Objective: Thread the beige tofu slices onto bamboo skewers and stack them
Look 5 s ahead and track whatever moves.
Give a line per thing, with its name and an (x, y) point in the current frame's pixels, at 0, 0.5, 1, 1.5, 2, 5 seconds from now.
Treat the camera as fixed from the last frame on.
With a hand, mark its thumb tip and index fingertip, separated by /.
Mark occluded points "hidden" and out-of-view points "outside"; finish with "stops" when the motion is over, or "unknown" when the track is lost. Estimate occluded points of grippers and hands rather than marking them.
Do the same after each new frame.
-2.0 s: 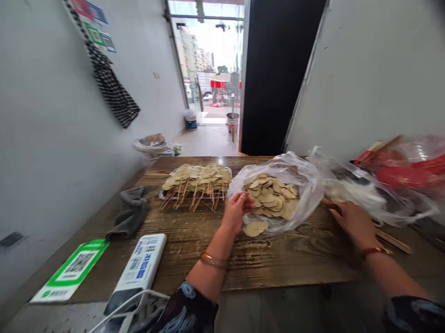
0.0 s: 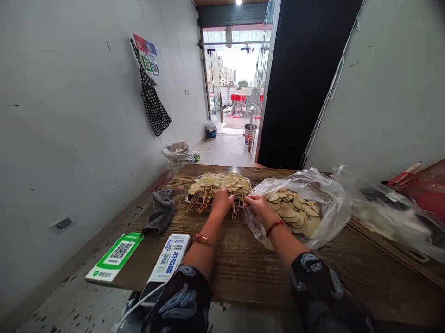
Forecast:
bare bamboo skewer: hidden hidden (266, 216) (287, 236) (285, 238) hidden
skewer threaded with tofu slices: (228, 184) (239, 181) hidden hidden hidden hidden
left hand: (233, 196)/(231, 194) (239, 196)/(241, 194) (238, 198)/(237, 197) (209, 194)/(205, 192) (201, 195)/(203, 194) unknown
right hand: (242, 197)/(241, 200) (244, 198)/(246, 203) (259, 211)/(257, 212) (289, 239)/(284, 238) (288, 239)/(284, 240) (378, 251)/(375, 250)

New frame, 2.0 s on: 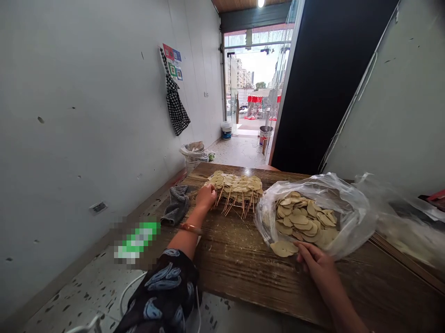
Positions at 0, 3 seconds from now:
right hand: (298, 244)/(293, 245) (407, 274)/(404, 271)

